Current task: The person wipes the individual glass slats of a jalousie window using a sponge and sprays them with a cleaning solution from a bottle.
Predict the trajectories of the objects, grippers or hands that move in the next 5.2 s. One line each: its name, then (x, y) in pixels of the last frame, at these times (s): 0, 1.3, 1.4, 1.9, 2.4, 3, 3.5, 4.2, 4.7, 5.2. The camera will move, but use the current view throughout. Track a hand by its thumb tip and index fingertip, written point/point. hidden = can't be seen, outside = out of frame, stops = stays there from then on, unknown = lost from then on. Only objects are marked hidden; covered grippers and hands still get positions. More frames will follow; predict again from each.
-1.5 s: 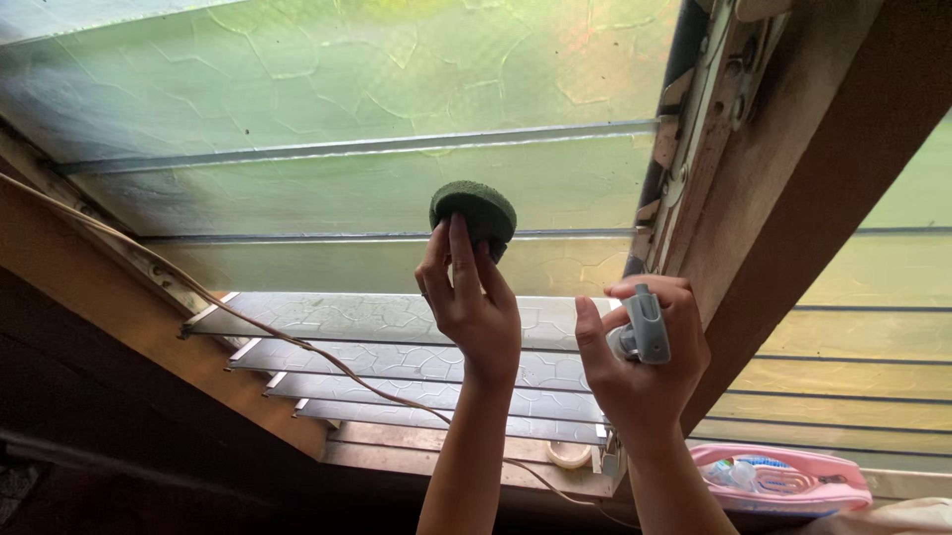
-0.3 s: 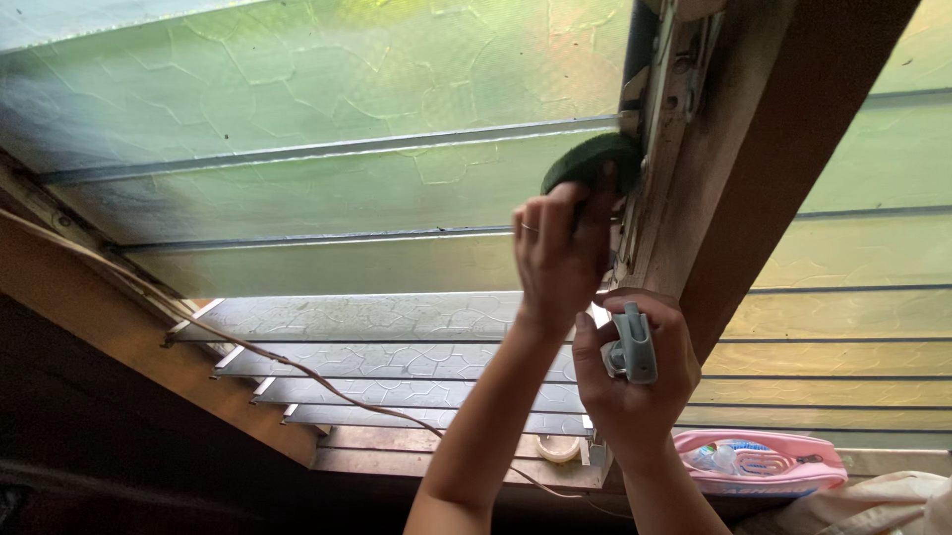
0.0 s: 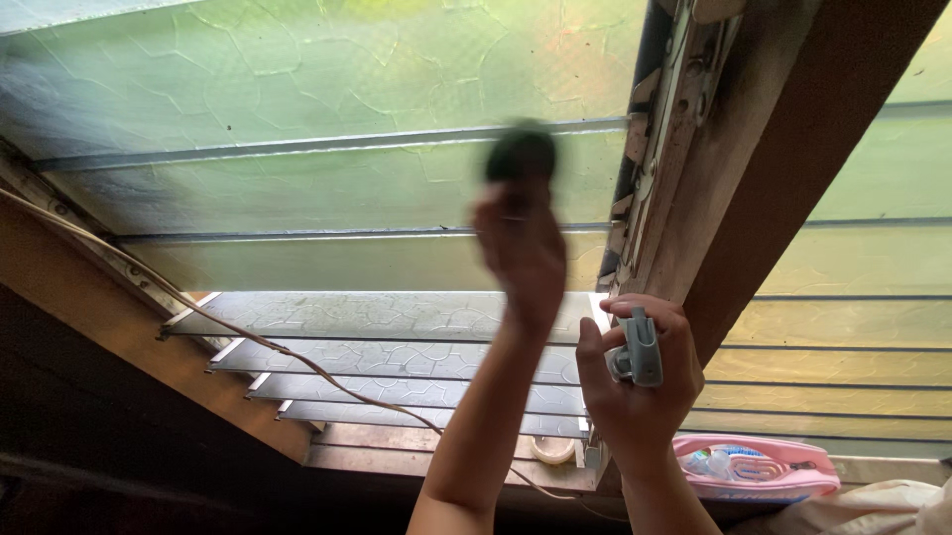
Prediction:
round green sponge: (521, 156) (491, 196) (553, 203) (557, 207) (310, 186) (310, 185) (305, 195) (524, 292) (243, 303) (210, 308)
white spray bottle with grey trigger: (637, 352) (602, 361) (595, 360) (615, 356) (574, 347) (593, 420) (601, 448) (568, 424) (570, 431) (597, 486)
beige electrical cord: (280, 349) (280, 349) (280, 349) (280, 349) (280, 349) (280, 349) (280, 349) (280, 349) (188, 371) (187, 393)
left hand: (539, 199)/(538, 179) (495, 222)/(483, 214) (545, 230)/(544, 217) (545, 236)/(547, 219) (340, 204)/(310, 188) (337, 202)/(311, 182) (320, 214)/(309, 193) (574, 334)/(533, 303) (244, 313)/(243, 312) (220, 324)/(217, 323)
right hand: (587, 325)/(620, 312) (550, 332)/(581, 317) (545, 333)/(577, 319) (563, 326)/(596, 314) (523, 311)/(554, 306) (572, 405)/(581, 384) (581, 435)/(589, 409) (546, 422)/(551, 397) (548, 425)/(548, 407) (577, 455)/(585, 435)

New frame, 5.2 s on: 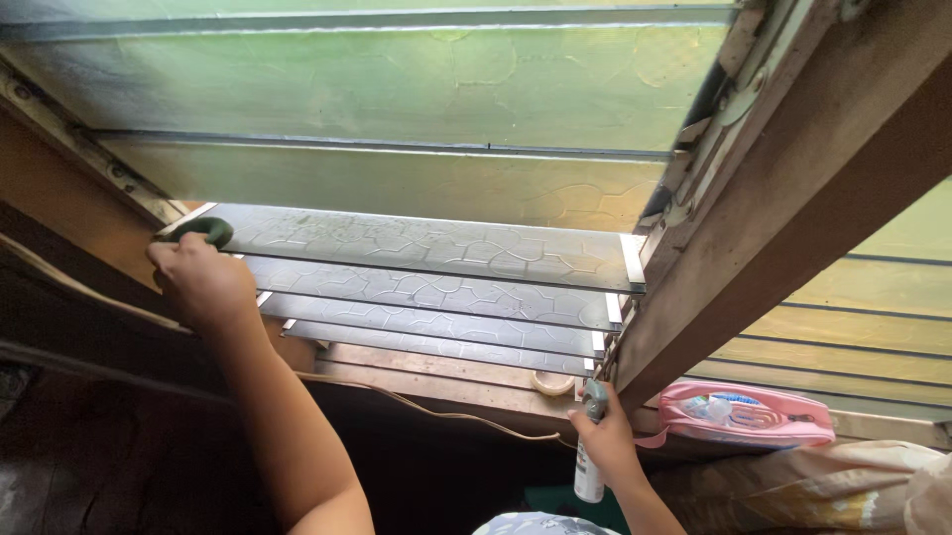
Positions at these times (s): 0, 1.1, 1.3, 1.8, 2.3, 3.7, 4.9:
round green sponge: (198, 233) (254, 274) (211, 243) (292, 167) (422, 124) (85, 73) outside
white spray bottle with grey trigger: (591, 443) (605, 452) (618, 443) (616, 436) (607, 415) (595, 398) (612, 392)
linked set of frosted glass slats: (428, 294) (425, 283) (423, 274) (411, 278) stops
beige electrical cord: (176, 325) (170, 364) (177, 357) (257, 276) stops
left hand: (209, 252)/(205, 251) (227, 277)/(223, 265) (194, 260)/(187, 247) (273, 204)/(254, 178) (451, 183)/(431, 152) (173, 91)/(155, 71) (10, 17)/outside
right hand: (574, 412)/(583, 393) (597, 421)/(608, 404) (598, 435)/(608, 411) (600, 457)/(598, 412) (584, 412)/(583, 395) (563, 388)/(563, 374) (580, 389)/(583, 370)

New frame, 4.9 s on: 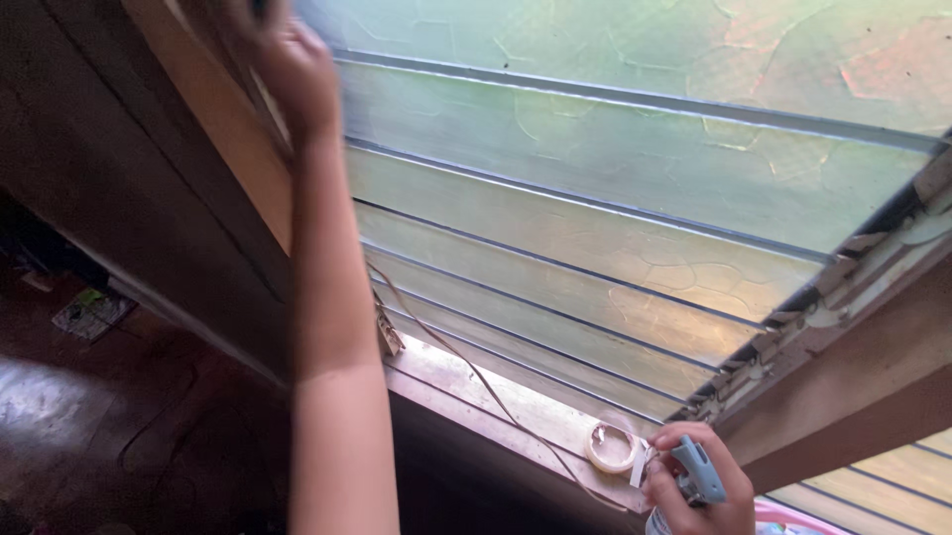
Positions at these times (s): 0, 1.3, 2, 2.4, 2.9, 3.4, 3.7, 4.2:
round green sponge: (259, 6) (433, 199) (429, 174) (722, 280) (449, 198) (334, 161) (568, 209) (277, 114)
white spray bottle with grey trigger: (689, 480) (675, 450) (738, 494) (746, 504) (728, 501) (726, 496) (699, 483) (706, 489)
left hand: (286, 36)/outside (460, 239)/(446, 216) (460, 197)/(441, 168) (705, 314)/(709, 298) (459, 225)/(461, 204) (348, 187)/(327, 156) (550, 230)/(566, 216) (294, 142)/(282, 109)
right hand: (653, 467)/(662, 448) (627, 413)/(661, 410) (700, 443)/(731, 449) (713, 449)/(745, 458) (693, 452)/(721, 453) (688, 447)/(712, 450) (669, 441)/(693, 443) (675, 444)/(699, 445)

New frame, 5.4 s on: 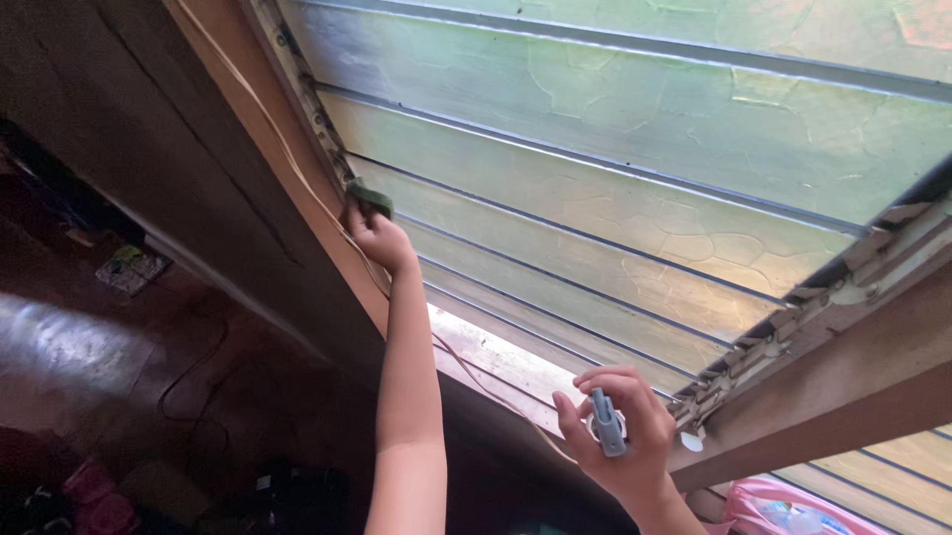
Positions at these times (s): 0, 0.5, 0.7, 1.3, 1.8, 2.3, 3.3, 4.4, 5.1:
round green sponge: (367, 199) (346, 222) (338, 225) (559, 253) (602, 269) (348, 171) (410, 249) (676, 344) (373, 220)
white spray bottle with grey trigger: (605, 424) (538, 401) (543, 408) (707, 469) (702, 462) (671, 454) (633, 440) (676, 453) (659, 452)
beige electrical cord: (339, 227) (318, 244) (312, 249) (451, 233) stops
left hand: (366, 210)/(349, 190) (349, 234)/(326, 214) (343, 239)/(321, 220) (561, 272)/(564, 253) (613, 291)/(612, 280) (359, 192)/(333, 163) (414, 267)/(387, 245) (661, 352)/(669, 340) (384, 233)/(396, 232)
right hand: (558, 398)/(583, 390) (498, 387)/(527, 380) (506, 383)/(532, 379) (672, 419)/(701, 432) (674, 417)/(699, 426) (643, 413)/(662, 421) (604, 412)/(624, 413) (651, 412)/(672, 427) (639, 416)/(656, 430)

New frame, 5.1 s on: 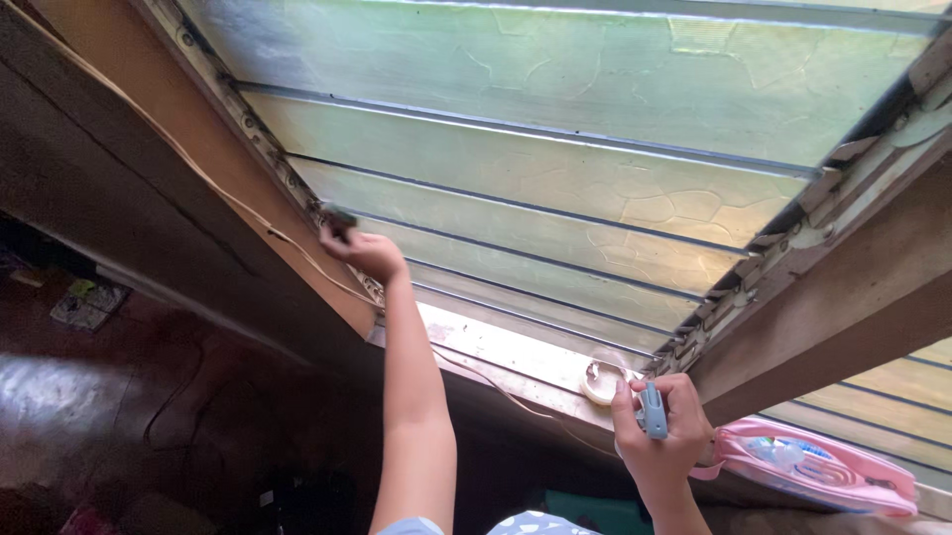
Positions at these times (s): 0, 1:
round green sponge: (339, 223) (561, 280)
white spray bottle with grey trigger: (649, 412) (676, 421)
left hand: (352, 235)/(365, 233) (556, 286)/(546, 281)
right hand: (626, 380)/(643, 391) (654, 387)/(670, 401)

